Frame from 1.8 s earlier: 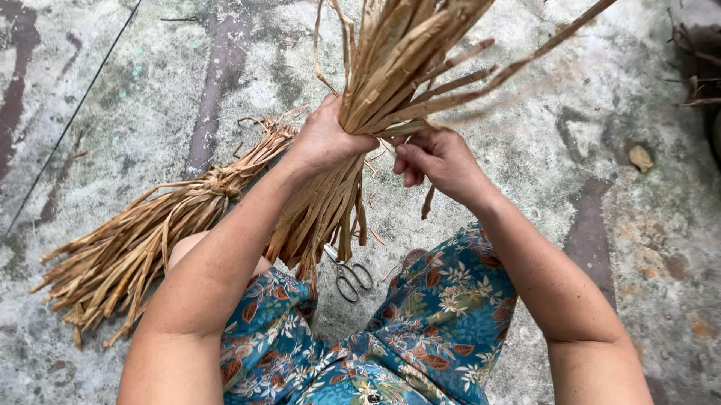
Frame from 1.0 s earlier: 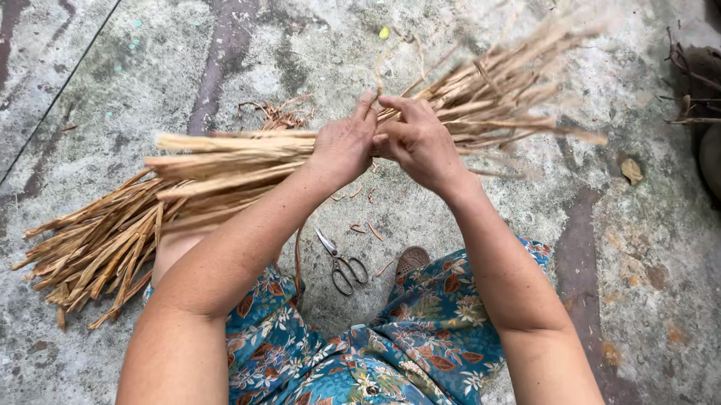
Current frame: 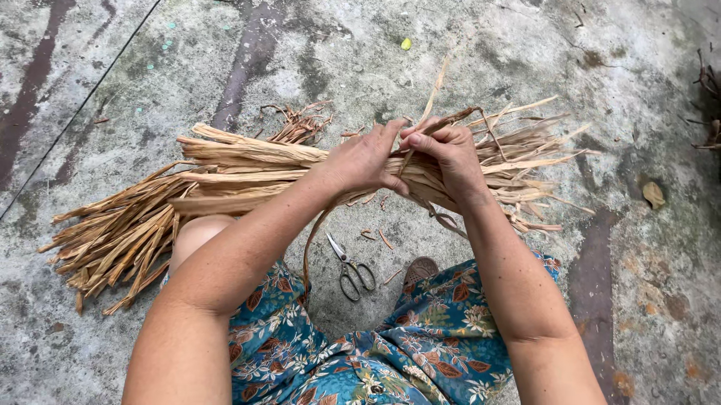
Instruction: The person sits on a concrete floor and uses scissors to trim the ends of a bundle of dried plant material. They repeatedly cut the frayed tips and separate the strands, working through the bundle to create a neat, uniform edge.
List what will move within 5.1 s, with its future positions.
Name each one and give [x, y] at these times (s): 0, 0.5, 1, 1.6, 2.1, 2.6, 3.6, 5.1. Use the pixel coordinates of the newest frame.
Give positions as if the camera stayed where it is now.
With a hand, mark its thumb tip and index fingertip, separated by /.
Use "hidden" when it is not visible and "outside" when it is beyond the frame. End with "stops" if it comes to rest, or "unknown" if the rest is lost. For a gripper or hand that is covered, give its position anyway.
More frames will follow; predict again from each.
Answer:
pale bundle of dried stalks: [363, 172] [356, 181] [346, 183] [325, 174] [318, 180] [311, 182] [305, 192] [324, 156]
left hand: [404, 194]/[402, 123] [406, 173]/[403, 167] [398, 171]/[394, 169] [386, 164]/[382, 161] [375, 162]/[371, 158] [372, 165]/[381, 152] [362, 191]/[365, 151] [357, 132]/[355, 111]
right hand: [411, 140]/[407, 143] [407, 141]/[403, 144] [423, 125]/[432, 105] [404, 146]/[412, 149] [381, 133]/[390, 137] [371, 170]/[372, 177] [374, 183]/[382, 188] [371, 136]/[370, 139]

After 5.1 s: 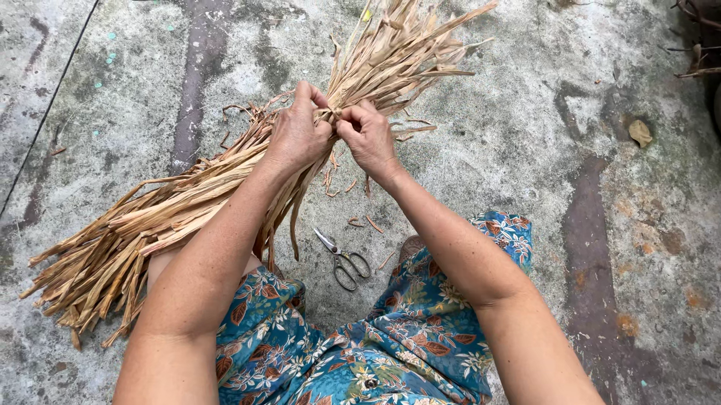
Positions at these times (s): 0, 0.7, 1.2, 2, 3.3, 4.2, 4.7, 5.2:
pale bundle of dried stalks: [295, 152] [304, 149] [281, 125] [335, 122] [374, 101] [468, 162] [466, 167] [466, 167]
left hand: [324, 122]/[319, 99] [327, 134]/[320, 113] [290, 80]/[278, 59] [343, 86]/[314, 53] [376, 134]/[338, 98] [244, 81]/[239, 70] unknown
right hand: [341, 123]/[340, 126] [343, 127]/[347, 125] [343, 132]/[350, 132] [318, 153]/[344, 104] [366, 152]/[386, 117] [459, 190]/[495, 160] [367, 230]/[367, 211] [339, 273]/[338, 249]

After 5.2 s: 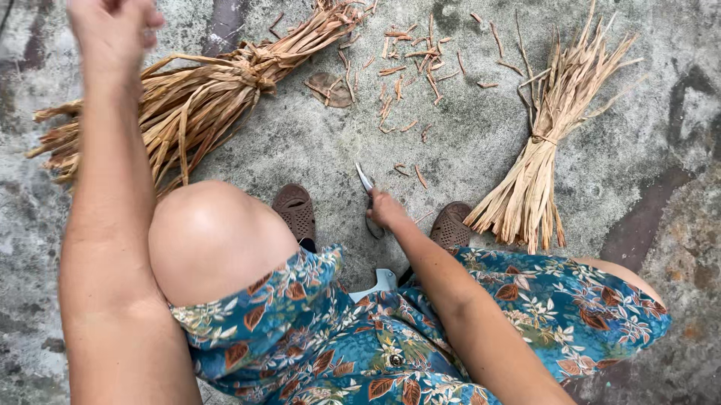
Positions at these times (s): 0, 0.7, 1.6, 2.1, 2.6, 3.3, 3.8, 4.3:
brown bundle of dried stalks: [203, 96] [207, 91] [306, 49] [498, 81] [514, 45] [499, 67] [494, 55] [487, 40]
metal scissors: [372, 196] [371, 200] [416, 93] [658, 82] [590, 74] [563, 59] [486, 63] [461, 80]
left hand: [159, 2]/outside [242, 107]/[221, 56] [258, 43]/outside [418, 83]/[415, 35] [422, 35]/outside [380, 52]/[406, 25] [402, 89]/outside [419, 76]/outside
right hand: [360, 211]/[365, 186] [380, 212]/[380, 202] [391, 88]/[395, 71] [556, 48]/outside [478, 76]/[518, 44] [447, 77]/[490, 24] [437, 71]/[467, 39] [446, 85]/[460, 51]

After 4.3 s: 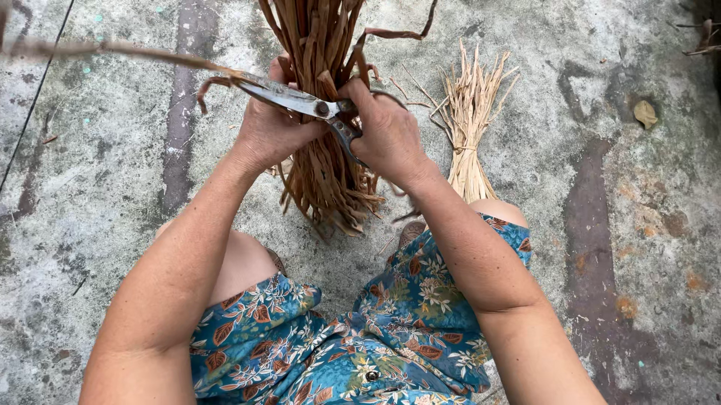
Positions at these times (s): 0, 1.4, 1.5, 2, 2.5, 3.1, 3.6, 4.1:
brown bundle of dried stalks: [319, 79] [318, 98] [320, 96] [317, 91] [291, 84] [292, 86] [296, 96] [299, 97]
metal scissors: [327, 111] [360, 78] [364, 75] [370, 71] [377, 77] [360, 90] [340, 86] [392, 55]
left hand: [328, 125]/[306, 73] [329, 92]/[318, 51] [326, 94]/[319, 54] [330, 110]/[298, 50] [254, 68]/[279, 35] [246, 52]/[281, 32] [291, 64]/[304, 64] [287, 57]/[284, 62]
right hand: [351, 126]/[348, 98] [340, 116]/[364, 88] [347, 109]/[367, 88] [347, 99]/[353, 78] [346, 106]/[362, 93] [322, 123]/[345, 100] [346, 128]/[349, 97] [353, 86]/[386, 71]

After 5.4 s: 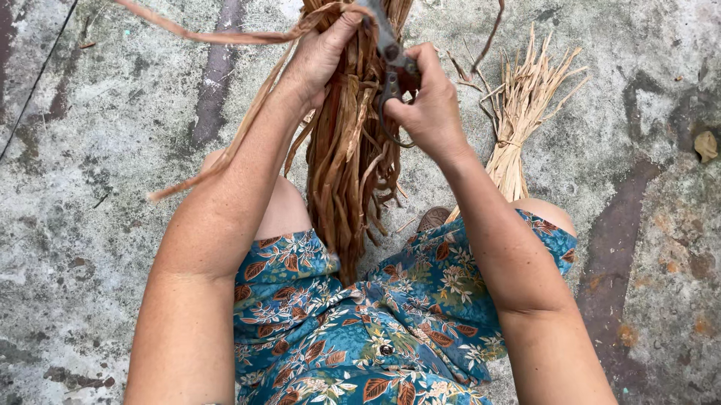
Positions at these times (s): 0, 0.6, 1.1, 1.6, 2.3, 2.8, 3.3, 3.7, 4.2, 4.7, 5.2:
brown bundle of dried stalks: [353, 62] [374, 60] [371, 50] [387, 56] [386, 55] [352, 44] [359, 44] [339, 30] stops
metal scissors: [392, 56] [426, 41] [355, 93] [452, 42] [457, 36] [479, 31] [460, 45] [416, 95] [414, 121] [402, 120] [400, 112]
left hand: [359, 13]/[367, 25] [389, 91]/[380, 48] [378, 37]/[378, 26] [370, 49]/[379, 47] [390, 86]/[387, 72] [356, 45]/[377, 7] [332, 29]/outside [308, 29]/outside [321, 21]/outside [333, 47]/outside [322, 40]/outside
right hand: [396, 94]/[408, 71] [402, 83]/[411, 45] [362, 128]/[366, 97] [407, 76]/[451, 48] [420, 62]/[444, 30] [429, 56]/[443, 41] [420, 66]/[426, 34] [401, 128]/[391, 103] [410, 133]/[384, 133] [391, 143]/[378, 120] [378, 136]/[381, 115]

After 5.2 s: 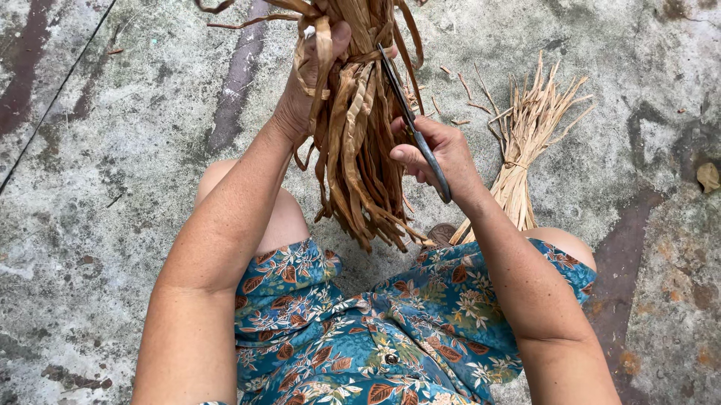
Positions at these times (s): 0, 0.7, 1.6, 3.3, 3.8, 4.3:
brown bundle of dried stalks: [358, 51] [349, 50] [338, 42] [214, 75] [203, 132] [212, 159]
metal scissors: [413, 129] [401, 132] [384, 133] [473, 94] [467, 87] [464, 83]
left hand: [343, 58]/[346, 16] [363, 50]/[382, 22] [350, 54]/[363, 22] [154, 35]/[148, 31] [184, 117]/[181, 111] [185, 153]/[189, 159]
right hand: [391, 151]/[394, 131] [386, 148]/[378, 144] [370, 145]/[364, 152] [452, 104]/[443, 104] [446, 97]/[437, 98] [442, 94]/[434, 95]

